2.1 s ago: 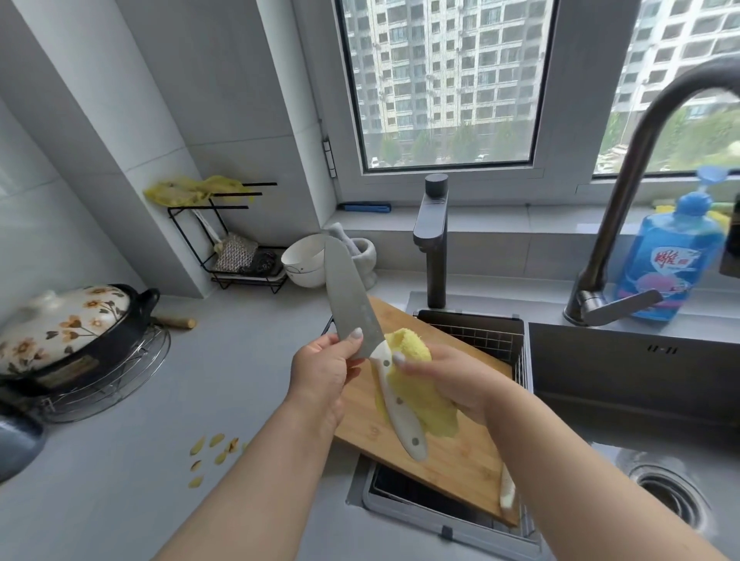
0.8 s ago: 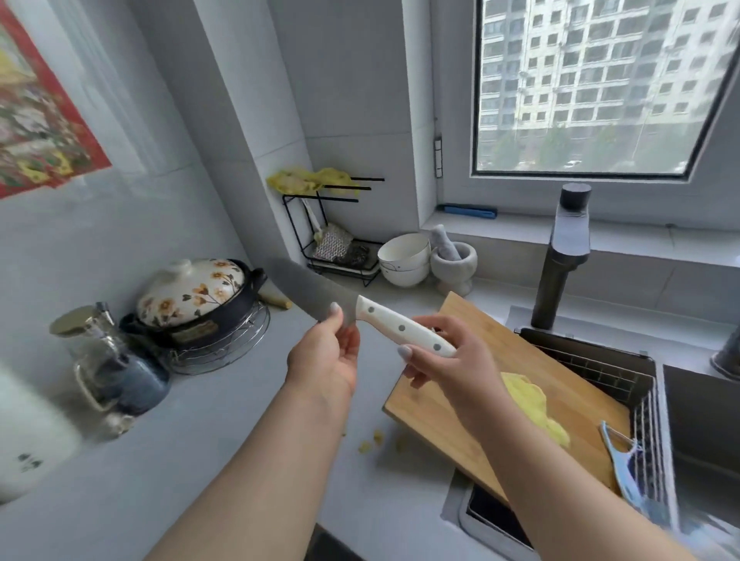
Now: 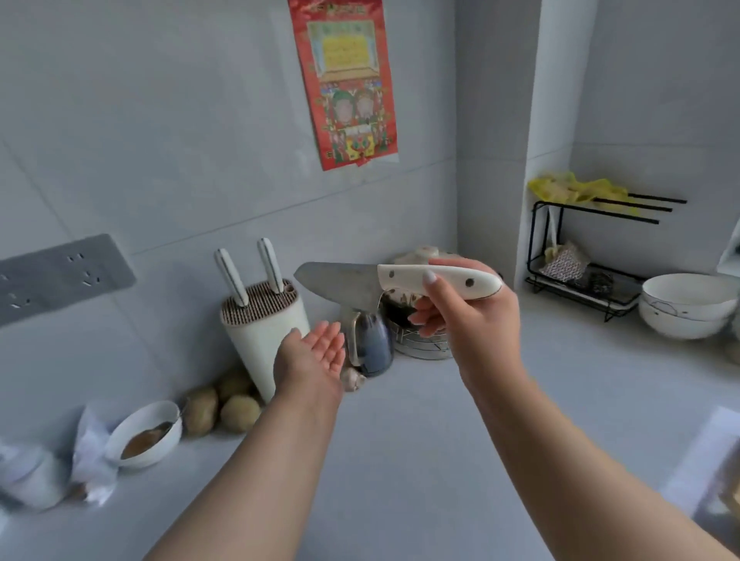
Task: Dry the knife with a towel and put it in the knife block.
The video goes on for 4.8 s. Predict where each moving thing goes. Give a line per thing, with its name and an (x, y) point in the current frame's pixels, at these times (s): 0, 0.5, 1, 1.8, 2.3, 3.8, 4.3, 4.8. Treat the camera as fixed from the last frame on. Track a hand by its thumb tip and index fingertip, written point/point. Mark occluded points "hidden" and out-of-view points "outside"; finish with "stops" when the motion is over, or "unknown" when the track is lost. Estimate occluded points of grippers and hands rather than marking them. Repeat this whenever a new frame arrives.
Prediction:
large white-handled knife: (391, 281) (284, 279) (239, 248) (252, 278) stops
left hand: (297, 332)/(329, 324) (236, 306)/(247, 310) (219, 314)/(210, 309) (279, 317)/(282, 311) (473, 331)/(478, 331) outside outside outside
right hand: (423, 276)/(427, 268) (298, 266)/(299, 260) (215, 228)/(243, 214) (271, 253)/(284, 241) (484, 273)/(489, 281) unknown

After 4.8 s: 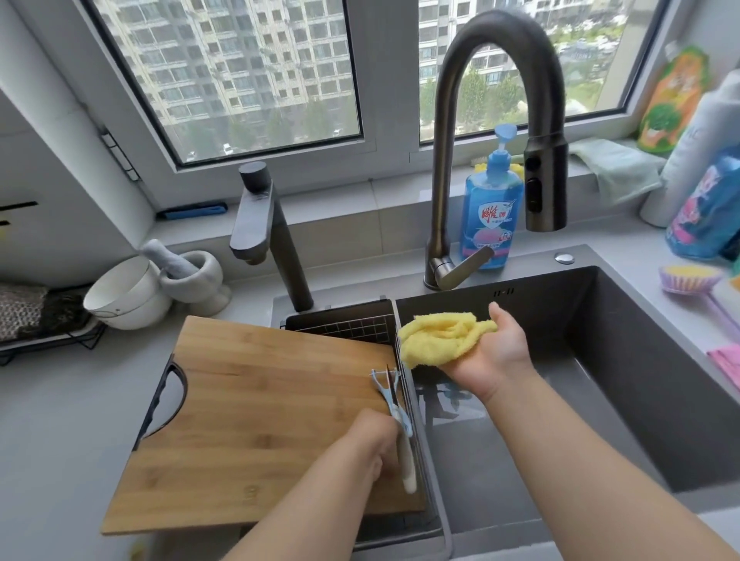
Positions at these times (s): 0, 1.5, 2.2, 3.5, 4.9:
small white-handled paring knife: (404, 442) (307, 398) (196, 439) hidden hidden
yellow towel: (443, 338) (353, 332) (316, 343) hidden hidden
left hand: (393, 427)/(401, 430) (318, 369)/(319, 386) (187, 435)/(193, 451) outside unknown
right hand: (481, 303)/(433, 315) (339, 354)/(340, 331) (304, 353)/(308, 336) outside unknown

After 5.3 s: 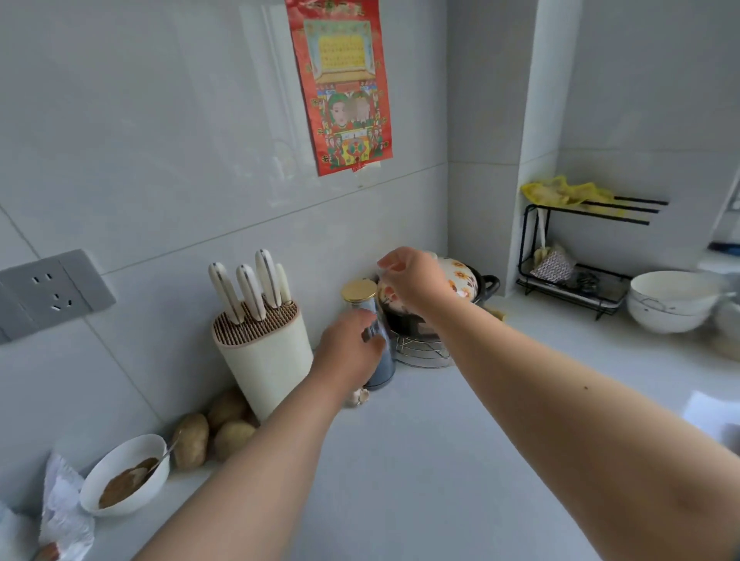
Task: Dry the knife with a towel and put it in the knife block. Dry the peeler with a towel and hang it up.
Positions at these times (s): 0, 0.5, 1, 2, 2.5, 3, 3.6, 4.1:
left hand: (377, 331)/(376, 309) (573, 356)/(573, 351) outside outside outside outside outside outside
right hand: (381, 269)/(378, 267) (602, 295)/(603, 301) outside outside outside outside outside outside

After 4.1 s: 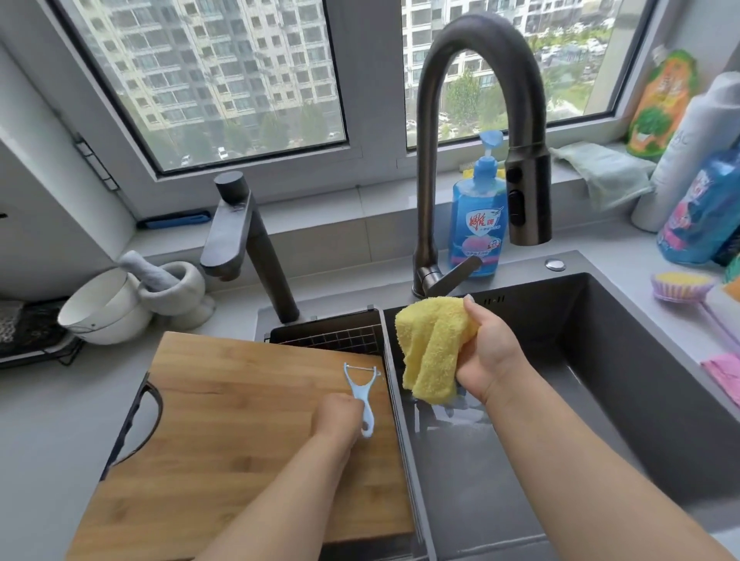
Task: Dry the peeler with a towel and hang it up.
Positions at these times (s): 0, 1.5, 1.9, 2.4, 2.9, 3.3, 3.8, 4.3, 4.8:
yellow towel: (434, 345) (309, 387) (302, 404) (319, 382) (282, 411) (259, 412) (242, 433) (251, 436) (251, 436)
light blue peeler: (363, 398) (260, 416) (242, 488) (233, 431) (204, 429) (121, 433) (64, 410) (76, 376) outside
left hand: (358, 412)/(370, 411) (231, 352)/(226, 376) (242, 388)/(238, 406) (196, 393)/(187, 412) (169, 387)/(171, 413) (63, 411)/(71, 433) (14, 444)/(11, 434) (56, 425)/(78, 406) outside
right hand: (461, 297)/(432, 308) (284, 363)/(276, 360) (269, 389)/(258, 389) (295, 362)/(280, 367) (212, 444)/(214, 418) (162, 452)/(163, 424) (175, 471)/(167, 444) (69, 378)/(83, 361) outside

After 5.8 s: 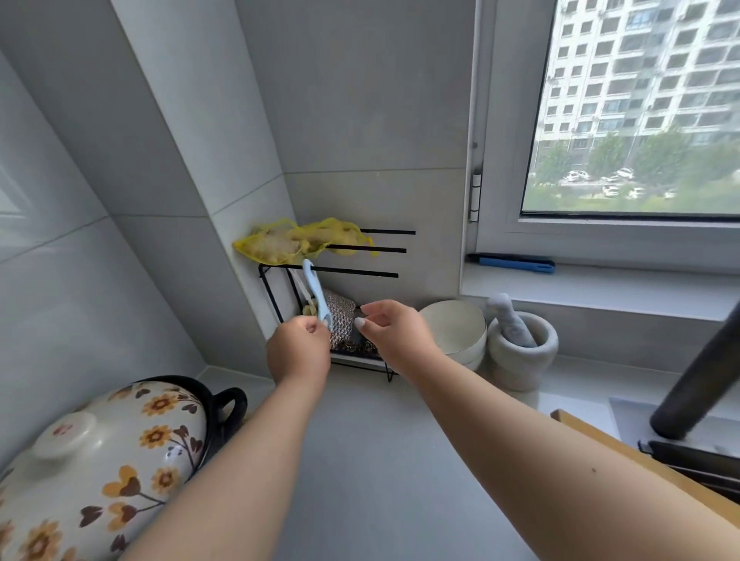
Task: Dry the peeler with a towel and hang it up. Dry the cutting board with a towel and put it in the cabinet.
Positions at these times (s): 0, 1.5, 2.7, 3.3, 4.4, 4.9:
yellow towel: (542, 544) (542, 544) outside (647, 465) outside outside
light blue peeler: (317, 294) (363, 321) stops
bamboo cutting board: (647, 465) outside outside stops
left hand: (320, 319)/(323, 328) (543, 486)/(569, 533) (641, 531)/(604, 491) (657, 547)/(609, 485) (646, 546)/(596, 483) (644, 545)/(597, 488)
right hand: (356, 316)/(362, 308) outside outside (700, 505)/(695, 462) outside outside

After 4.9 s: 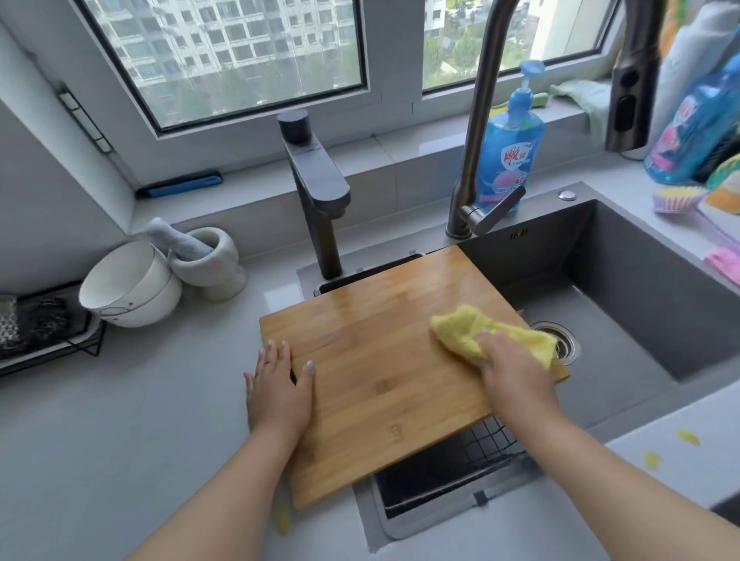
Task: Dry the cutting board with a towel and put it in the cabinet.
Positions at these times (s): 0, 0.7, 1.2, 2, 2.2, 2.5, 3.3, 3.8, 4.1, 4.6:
yellow towel: (488, 337) (480, 316) (363, 303) (403, 241) (371, 124) (299, 166) (322, 183) stops
bamboo cutting board: (393, 368) (393, 368) (393, 368) (393, 368) (393, 368) (393, 368) (393, 368) (401, 366) (409, 351) (424, 340)
left hand: (303, 359)/(279, 340) (295, 355)/(277, 339) (297, 352)/(276, 337) (298, 350)/(276, 337) (299, 348)/(276, 336) (296, 351)/(275, 335) (299, 354)/(278, 338) (278, 336)/(289, 348) (236, 311)/(258, 320) (170, 335)/(207, 306)
right hand: (484, 355)/(474, 333) (507, 327)/(494, 312) (354, 313)/(351, 302) (459, 189)/(397, 191) (361, 68)/(350, 111) (282, 88)/(326, 160) (381, 185)/(379, 198) (478, 273)/(485, 293) (503, 233)/(480, 276) (583, 204)/(524, 259)

